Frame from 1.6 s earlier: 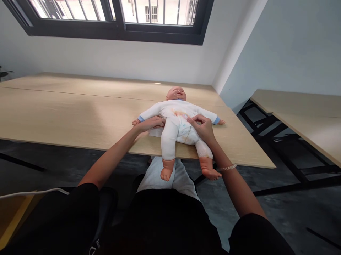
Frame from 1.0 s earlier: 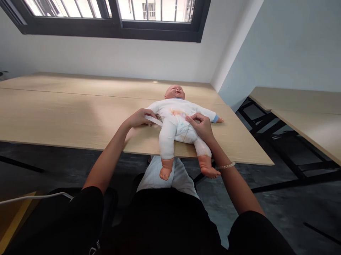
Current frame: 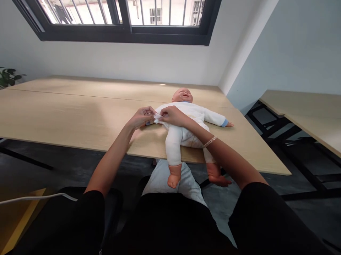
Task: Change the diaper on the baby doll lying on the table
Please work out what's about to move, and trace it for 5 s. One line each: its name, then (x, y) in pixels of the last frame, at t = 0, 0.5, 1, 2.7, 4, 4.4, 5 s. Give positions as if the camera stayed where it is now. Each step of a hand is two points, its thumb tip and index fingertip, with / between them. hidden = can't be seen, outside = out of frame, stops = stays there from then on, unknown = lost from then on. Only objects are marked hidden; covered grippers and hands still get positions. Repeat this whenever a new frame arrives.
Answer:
left hand: (158, 117)/(154, 115) (160, 116)/(156, 116) (160, 119)/(155, 113) (160, 117)/(156, 112) (175, 122)/(172, 117) (179, 121)/(178, 119) (179, 121)/(179, 119)
right hand: (159, 119)/(161, 120) (160, 114)/(165, 118) (163, 113)/(167, 115) (162, 120)/(157, 111) (177, 113)/(178, 116) (181, 113)/(181, 116) (184, 121)/(187, 122)

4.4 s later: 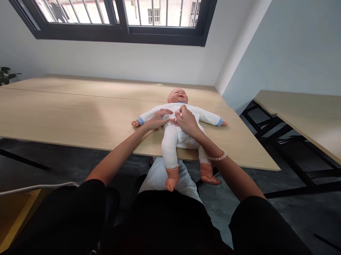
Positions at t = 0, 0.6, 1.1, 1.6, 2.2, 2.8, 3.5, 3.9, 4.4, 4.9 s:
left hand: (174, 120)/(174, 118) (175, 121)/(175, 119) (180, 125)/(186, 124) (183, 130)/(189, 123) (191, 138)/(189, 123) (177, 141)/(177, 136) (176, 144)/(176, 142) (172, 148)/(177, 142) (177, 143)/(176, 142) (175, 143)/(176, 142)
right hand: (177, 113)/(176, 115) (180, 121)/(182, 122) (184, 118)/(186, 115) (186, 128)/(182, 121) (186, 133)/(181, 126) (204, 142)/(202, 138) (197, 146)/(198, 142) (198, 139)/(202, 141) (195, 142)/(199, 138) (195, 141)/(198, 138)

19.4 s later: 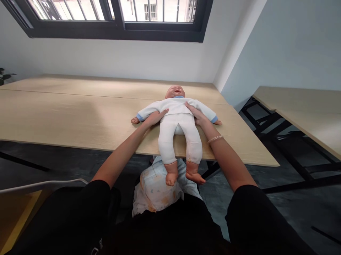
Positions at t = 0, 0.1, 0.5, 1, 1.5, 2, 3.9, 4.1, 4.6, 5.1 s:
white diaper with orange print: (156, 190) (156, 190) (156, 190) (156, 190) (162, 189) (168, 208) hidden (185, 194) (212, 185) (227, 183)
left hand: (169, 110)/(163, 117) (169, 110)/(163, 119) (160, 116)/(155, 123) (140, 198)/(156, 189) (150, 198)/(163, 192) (154, 201)/(171, 192) unknown

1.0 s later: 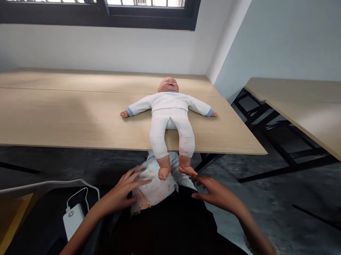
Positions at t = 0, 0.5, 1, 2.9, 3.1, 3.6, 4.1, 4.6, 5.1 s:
white diaper with orange print: (154, 186) (157, 183) (161, 202) hidden (177, 187) (204, 176) (218, 174) (216, 187) (241, 182)
left hand: (135, 193)/(151, 183) (145, 193)/(158, 185) (146, 196)/(164, 186) unknown
right hand: (192, 197)/(187, 181) (171, 186)/(164, 178) (177, 185)/(185, 198) (211, 183)/(206, 156) (205, 202)/(198, 163) (222, 176)/(214, 172) (227, 156)/(225, 151) (218, 172)/(214, 163) (250, 153)/(248, 143)

